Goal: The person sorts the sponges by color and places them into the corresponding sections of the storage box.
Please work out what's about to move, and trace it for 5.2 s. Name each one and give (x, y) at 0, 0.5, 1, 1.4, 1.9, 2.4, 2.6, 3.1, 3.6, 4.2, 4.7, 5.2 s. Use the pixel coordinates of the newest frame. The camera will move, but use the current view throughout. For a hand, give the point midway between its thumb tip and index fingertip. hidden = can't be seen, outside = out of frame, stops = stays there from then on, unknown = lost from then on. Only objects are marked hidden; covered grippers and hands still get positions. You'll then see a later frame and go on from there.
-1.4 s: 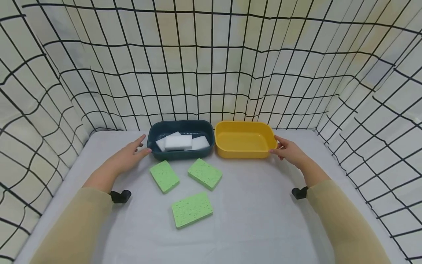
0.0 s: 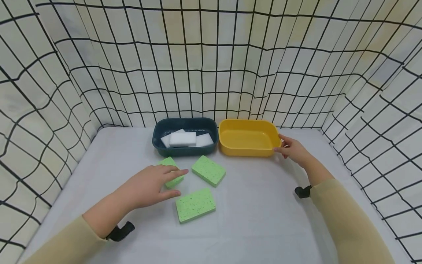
green sponge: (196, 205) (196, 205) (197, 204) (197, 205) (196, 200) (199, 174) (200, 166) (215, 150) (237, 134) (255, 137) (258, 142) (255, 143)
left hand: (177, 182) (188, 208) (189, 213) (187, 213) (186, 204) (187, 178) (189, 171) (204, 153) (226, 138) (243, 140) (247, 144) (245, 139)

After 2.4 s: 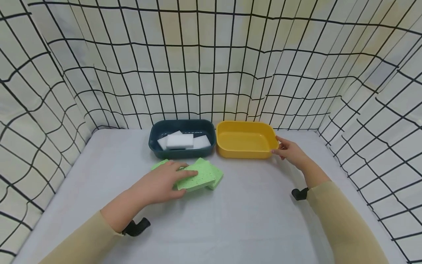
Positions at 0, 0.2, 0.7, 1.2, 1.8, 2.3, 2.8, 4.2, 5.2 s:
green sponge: (196, 177) (198, 169) (213, 152) (234, 136) (252, 138) (256, 144) stops
left hand: (185, 181) (186, 174) (201, 155) (223, 140) (240, 142) (244, 146) (242, 141) (213, 158) (200, 173)

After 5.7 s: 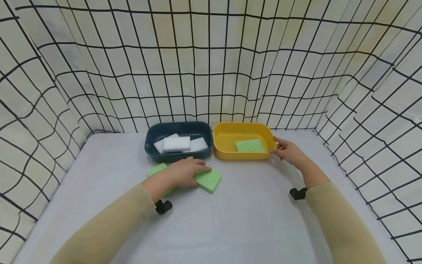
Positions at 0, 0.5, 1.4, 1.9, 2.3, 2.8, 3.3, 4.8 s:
green sponge: (206, 178) (205, 182) (206, 180) (207, 168) (219, 149) (234, 135) (234, 136) (231, 139)
left hand: (198, 177) (193, 182) (191, 179) (192, 169) (203, 152) (218, 139) (219, 139) (215, 143)

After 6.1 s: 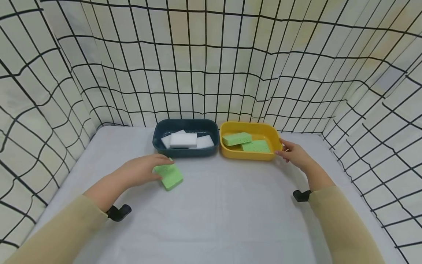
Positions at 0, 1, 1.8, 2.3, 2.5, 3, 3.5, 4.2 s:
green sponge: (169, 176) (173, 175) (183, 180) (183, 181) (185, 178) (199, 162) (233, 143) (256, 140)
left hand: (161, 171) (163, 171) (169, 182) (167, 181) (169, 179) (182, 167) (215, 150) (240, 143)

